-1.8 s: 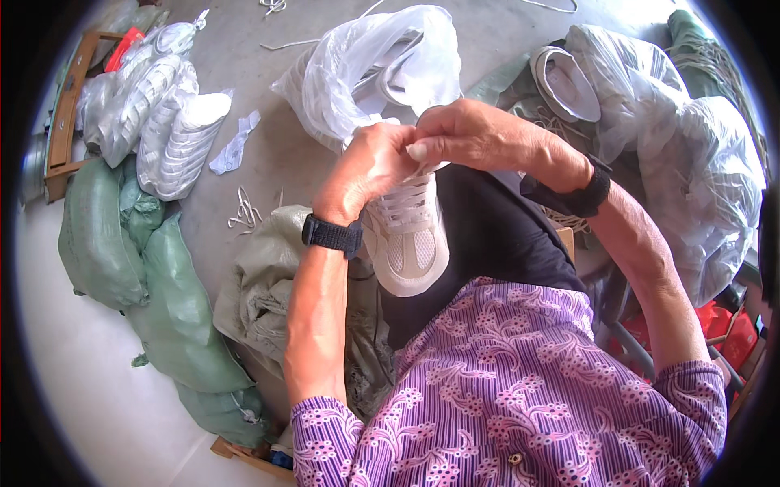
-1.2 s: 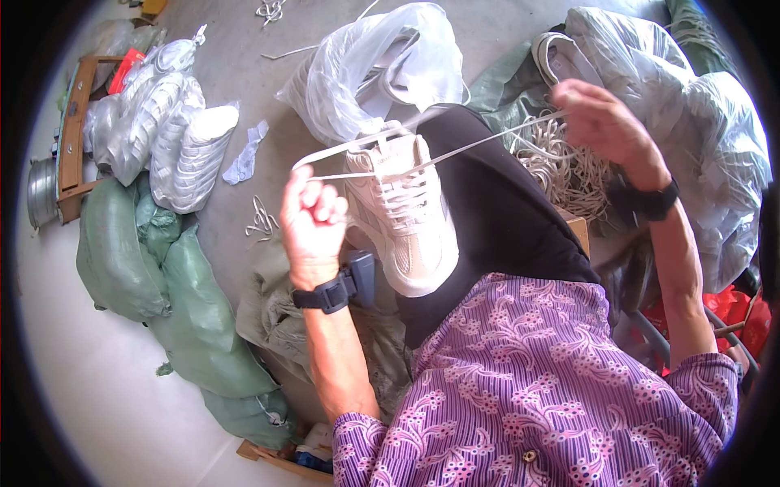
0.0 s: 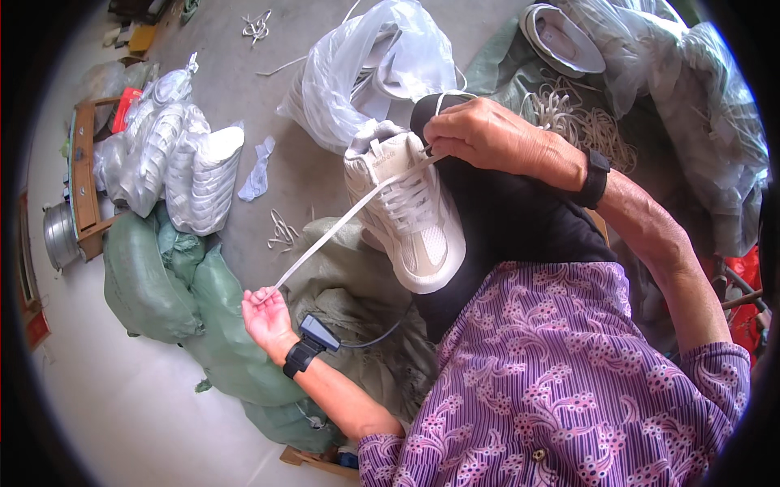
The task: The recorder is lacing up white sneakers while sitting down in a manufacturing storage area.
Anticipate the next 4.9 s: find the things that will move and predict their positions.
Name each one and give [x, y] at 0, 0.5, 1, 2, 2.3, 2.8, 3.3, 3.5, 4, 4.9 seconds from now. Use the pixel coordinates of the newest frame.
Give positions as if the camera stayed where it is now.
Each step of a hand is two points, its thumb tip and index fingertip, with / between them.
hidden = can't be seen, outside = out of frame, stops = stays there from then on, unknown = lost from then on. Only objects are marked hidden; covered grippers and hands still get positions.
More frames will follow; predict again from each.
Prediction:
flat white shoelace: [403, 192] [403, 193] [402, 193] [411, 208] [407, 199] [412, 195] [399, 190] [404, 187] [411, 193] [396, 186]
left hand: [237, 300]/[245, 291] [311, 201]/[323, 210] [356, 186]/[366, 203] [364, 184]/[374, 197] [360, 186]/[369, 198] [367, 181]/[379, 189] [300, 210]/[295, 186] [325, 202]/[321, 176] [393, 160]/[393, 163] [208, 190]/[207, 191]
right hand: [439, 142]/[437, 137] [436, 154]/[445, 150] [428, 157]/[433, 155] [388, 183]/[367, 180] [389, 162]/[380, 154] [389, 156]/[384, 158] [442, 86]/[442, 83] [495, 56]/[493, 54] [436, 152]/[439, 149] [397, 136]/[390, 131]

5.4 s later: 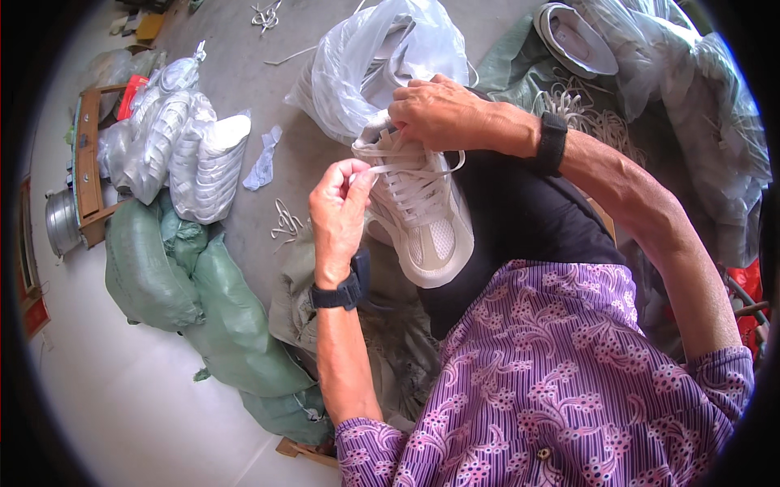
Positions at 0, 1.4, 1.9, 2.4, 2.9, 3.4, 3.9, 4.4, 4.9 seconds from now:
flat white shoelace: [411, 183] [415, 200] [415, 181] [410, 175] [411, 177] [412, 174] [410, 174] stops
left hand: [371, 171]/[369, 168] [385, 148]/[397, 122] [389, 137]/[393, 127] [360, 165]/[355, 158] [354, 151]/[353, 153] [307, 158]/[306, 151] [280, 191]/[280, 183] [341, 174]/[343, 168] [343, 164]/[363, 160]
right hand: [407, 133]/[408, 126] [403, 167]/[393, 157] [487, 102]/[491, 97] [524, 103]/[525, 100] [510, 48]/[479, 58] [479, 76]/[477, 94] [457, 128]/[448, 124] [457, 97]/[447, 97] [502, 86]/[487, 77]

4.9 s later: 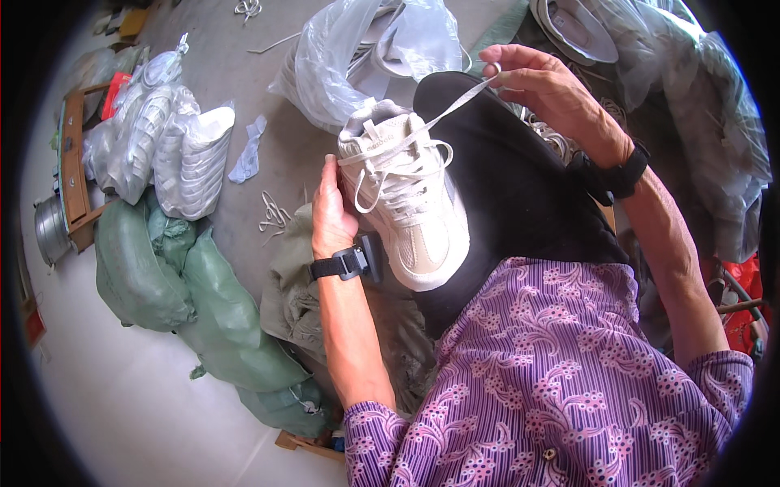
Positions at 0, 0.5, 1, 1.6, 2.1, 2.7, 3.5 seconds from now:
left hand: [329, 156]/[350, 151] [291, 171]/[298, 168] [251, 238]/[261, 232] [290, 189]/[301, 186] [341, 168]/[345, 170] [350, 168]/[348, 173] [348, 156]/[358, 167]
right hand: [501, 72]/[484, 63] [496, 43]/[480, 33] [435, 121]/[426, 112] [430, 119]/[424, 112] [423, 131]/[420, 126] [428, 131]/[421, 127] [405, 116]/[398, 112]

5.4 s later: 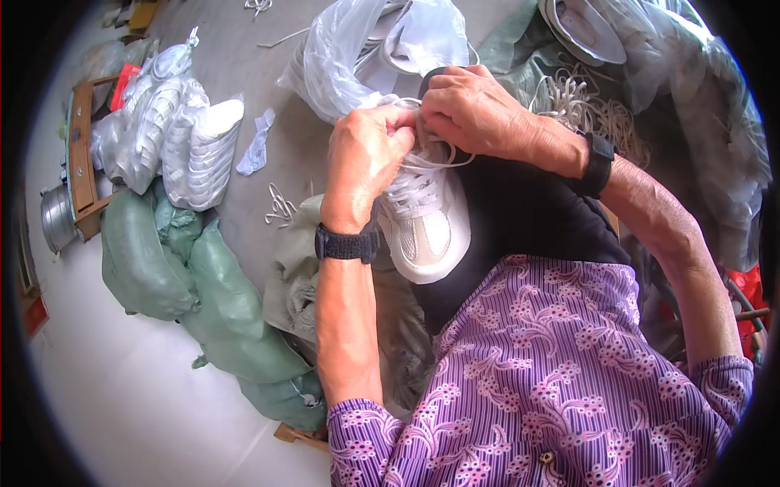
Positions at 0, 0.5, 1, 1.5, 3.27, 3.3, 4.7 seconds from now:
white and beige sneaker upper: [418, 197] [417, 195] [410, 191] [413, 190] [410, 198] [411, 197] [400, 185]
flat white shoelace: [418, 170] [418, 170] [396, 159] [402, 159] [399, 169] [400, 168] [380, 156]
left hand: [409, 129]/[416, 121] [406, 133]/[402, 131] [336, 134]/[341, 138] [368, 160]/[360, 165] [357, 162]/[361, 168] [360, 163]/[363, 169] [341, 204]/[349, 208]
right hand: [435, 122]/[437, 119] [435, 120]/[438, 118] [416, 133]/[402, 117] [454, 138]/[453, 130] [452, 161]/[456, 155] [452, 161]/[456, 155] [461, 111]/[439, 94]

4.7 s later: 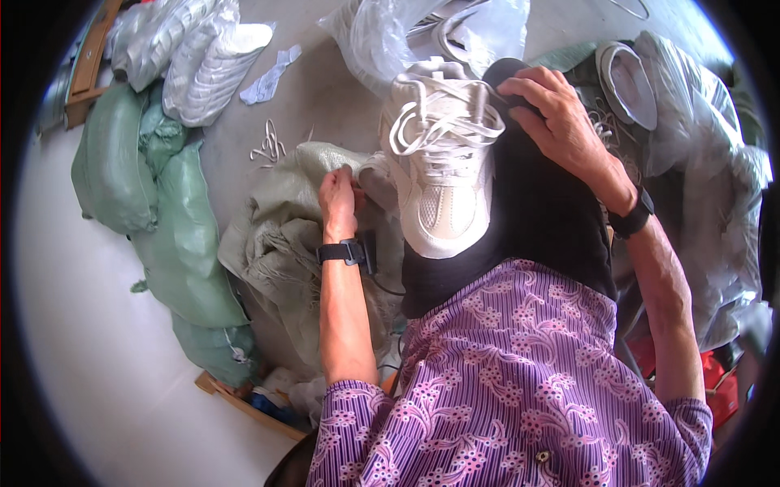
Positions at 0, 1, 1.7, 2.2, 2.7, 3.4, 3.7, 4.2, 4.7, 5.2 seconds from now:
white and beige sneaker upper: [441, 161] [441, 161] [424, 166] [425, 152] [380, 130] [565, 94] [685, 73] [643, 107] [642, 96] [639, 92]
flat white shoelace: [444, 127] [444, 127] [430, 146] [428, 153] hidden hidden hidden hidden hidden hidden
white and beige sneaker upper: [378, 185] [368, 188] [308, 183] [298, 181] [344, 239] [359, 155] [635, 24] [614, 77] [618, 76] [614, 71]
left hand: [346, 162]/[351, 169] [313, 183]/[304, 165] [255, 210]/[246, 199] [238, 222]/[225, 207] [281, 171]/[285, 161] [226, 120]/[262, 80] [380, 99]/[375, 89] [402, 96]/[395, 96] [412, 95]/[405, 97] [395, 117]/[392, 113]
right hand: [518, 113]/[506, 90] [508, 51]/[493, 43] [421, 84]/[418, 90] [452, 76]/[424, 46] [409, 256]/[395, 227] [456, 241]/[464, 151] [638, 39]/[642, 36] [610, 73]/[628, 77] [613, 63]/[616, 61] [486, 62]/[485, 56]

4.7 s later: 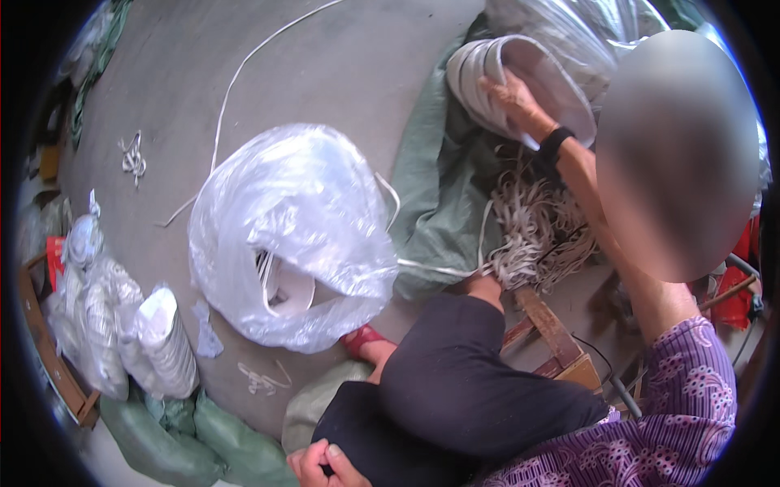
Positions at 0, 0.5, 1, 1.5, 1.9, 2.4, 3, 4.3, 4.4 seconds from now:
white and beige sneaker upper: [540, 93] [539, 109] stops
white and beige sneaker upper: [494, 80] [492, 107] stops
unlaced white sneaker upper: hidden hidden [320, 236] [260, 387] outside outside hidden [397, 475] [396, 467]
unlaced white sneaker upper: hidden hidden [344, 229] [310, 336] [281, 449] outside outside hidden hidden
left hand: [329, 444]/[326, 442] [335, 457]/[330, 453] [334, 456]/[329, 453] [329, 432]/[261, 425] outside/[282, 468] outside unknown
right hand: [480, 78]/[479, 65] [349, 327]/[342, 308] [335, 210]/[325, 208] [267, 361]/[252, 362] outside outside outside [452, 454]/[448, 438] [449, 451]/[448, 442]

